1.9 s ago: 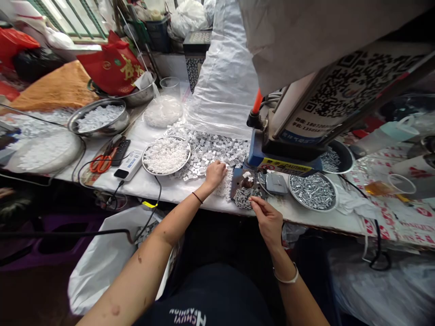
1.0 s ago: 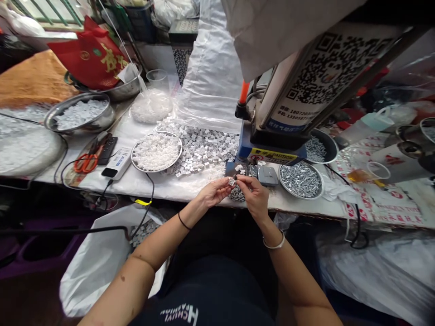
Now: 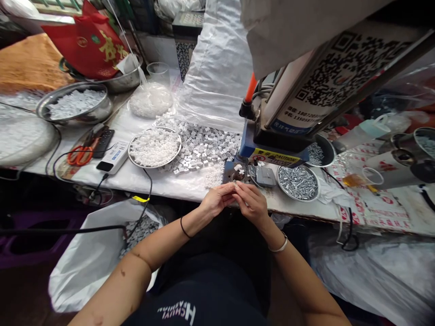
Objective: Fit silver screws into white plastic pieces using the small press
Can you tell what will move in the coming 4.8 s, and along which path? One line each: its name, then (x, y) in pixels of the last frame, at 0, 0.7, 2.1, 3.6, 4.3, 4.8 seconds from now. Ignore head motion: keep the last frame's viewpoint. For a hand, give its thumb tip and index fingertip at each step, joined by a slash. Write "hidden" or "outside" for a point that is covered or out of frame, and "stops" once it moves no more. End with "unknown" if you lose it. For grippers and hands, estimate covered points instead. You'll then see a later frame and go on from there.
white plastic piece: (235, 185) (242, 170) (245, 161) hidden hidden hidden
silver screw: hidden hidden hidden hidden (245, 184) (235, 184)
left hand: (234, 186)/(235, 185) (239, 167)/(243, 164) (246, 164)/(244, 162) (239, 179)/(234, 179) (241, 184)/(236, 181) (238, 182)/(236, 182)
right hand: (236, 195)/(231, 188) (246, 170)/(243, 168) (249, 167)/(245, 165) (292, 186)/(292, 189) (249, 183)/(248, 185) (238, 185)/(235, 182)

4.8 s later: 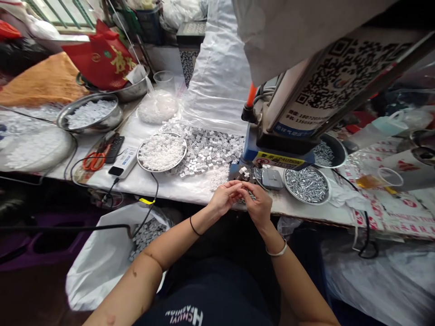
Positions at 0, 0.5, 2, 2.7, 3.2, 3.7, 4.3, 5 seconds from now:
white plastic piece: hidden hidden (241, 192) (247, 171) (246, 172) (249, 173) (250, 171) hidden
left hand: (243, 185)/(241, 185) (221, 162)/(222, 160) (241, 193)/(244, 187) (245, 168)/(248, 167) (250, 179)/(251, 169) (253, 179)/(251, 175) (246, 168)/(245, 166) (246, 183)/(241, 182)
right hand: (242, 188)/(240, 185) (247, 194)/(246, 191) (242, 200)/(237, 196) (251, 172)/(249, 171) (250, 175)/(243, 175) (272, 194)/(264, 183) (253, 169)/(252, 172) (298, 189)/(299, 191)

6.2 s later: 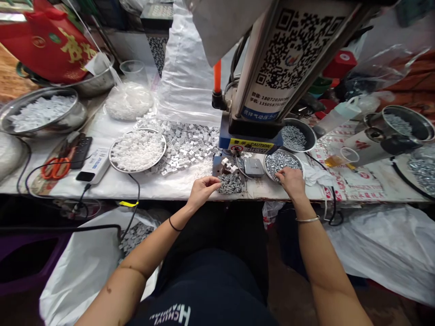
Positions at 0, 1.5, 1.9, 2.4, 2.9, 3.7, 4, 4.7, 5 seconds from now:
white plastic piece: hidden hidden hidden (222, 183) (222, 188) (223, 188) (234, 166) (230, 162) (228, 161)
left hand: (221, 184)/(220, 183) (221, 181)/(226, 188) (199, 157)/(202, 158) (222, 182)/(224, 181) (222, 186)/(223, 185) (227, 189)/(226, 188) (223, 164)/(223, 159) (227, 159)/(231, 157) (226, 159)/(231, 157)
right hand: (277, 174)/(278, 175) (224, 187)/(221, 184) (229, 190)/(228, 187) (228, 183)/(226, 181) (225, 197)/(219, 190) (227, 195)/(220, 186) (237, 168)/(237, 165) (231, 161)/(231, 161) (231, 164)/(227, 164)

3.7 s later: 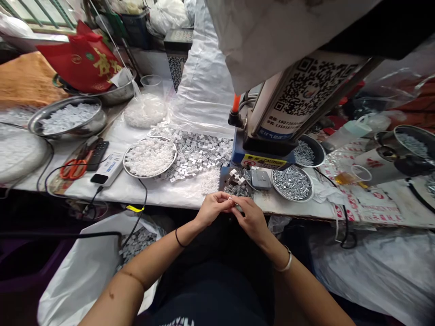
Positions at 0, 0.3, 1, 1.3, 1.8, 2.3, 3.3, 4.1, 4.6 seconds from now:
white plastic piece: (231, 199) (242, 178) (238, 173) (236, 172) (239, 173) (239, 174) hidden hidden hidden
left hand: (235, 201)/(233, 200) (232, 176)/(232, 170) (236, 170)/(239, 169) (235, 170)/(239, 168) (240, 177)/(241, 171) (241, 177)/(242, 173) (244, 173)/(246, 176) (233, 190)/(230, 189) (232, 191)/(233, 191)
right hand: (234, 207)/(228, 198) (246, 181)/(245, 177) (240, 173)/(239, 173) (239, 175)/(235, 175) (241, 178)/(236, 172) (257, 182)/(250, 173) (243, 182)/(242, 185) (283, 182)/(284, 184) (266, 194)/(266, 189)

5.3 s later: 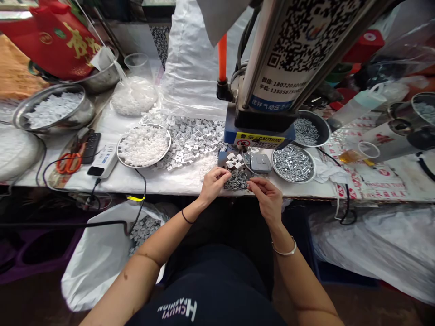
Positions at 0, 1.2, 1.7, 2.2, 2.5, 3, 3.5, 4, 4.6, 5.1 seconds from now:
white plastic piece: hidden (215, 162) (229, 183) (231, 183) (230, 178) (235, 158) (235, 157) (234, 158) (237, 153) (237, 154)
silver screw: (248, 181) (239, 181) hidden hidden hidden hidden hidden hidden hidden hidden
left hand: (231, 174)/(231, 177) (216, 161)/(215, 161) (227, 181)/(228, 179) (230, 181)/(230, 180) (229, 175)/(231, 176) (234, 163)/(236, 152) (238, 161)/(238, 153) (239, 163)/(239, 155) (235, 152)/(238, 151) (237, 150)/(237, 155)
right hand: (250, 183)/(250, 180) (241, 183)/(241, 180) (233, 184)/(226, 179) (234, 189)/(229, 182) (237, 179)/(231, 175) (238, 158)/(235, 158) (241, 161)/(231, 159) (262, 179)/(254, 166) (238, 160)/(237, 155) (241, 154)/(242, 155)

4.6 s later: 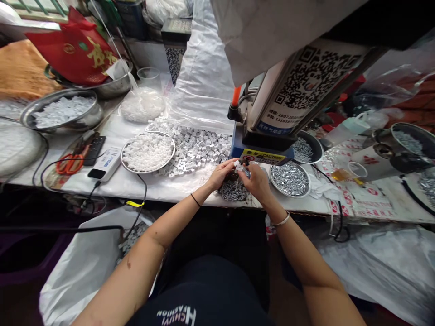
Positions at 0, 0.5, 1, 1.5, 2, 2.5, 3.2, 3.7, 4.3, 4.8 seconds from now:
white plastic piece: hidden hidden hidden hidden hidden hidden hidden hidden (210, 171) (228, 189)
left hand: (236, 163)/(239, 163) (238, 162)/(238, 166) (238, 164)/(236, 168) (239, 166)/(238, 166) (235, 166)/(237, 163) (234, 184)/(233, 186) (230, 189)/(227, 187) (222, 180)/(225, 180) (211, 174)/(210, 170) (226, 189)/(231, 181)
right hand: (238, 171)/(238, 167) (241, 166)/(242, 167) (239, 167)/(241, 167) (239, 171)/(242, 170) (263, 178)/(260, 175) (284, 183)/(285, 186) (236, 186)/(235, 186) (231, 190)/(229, 186) (235, 194)/(235, 191) (232, 189)/(227, 188)

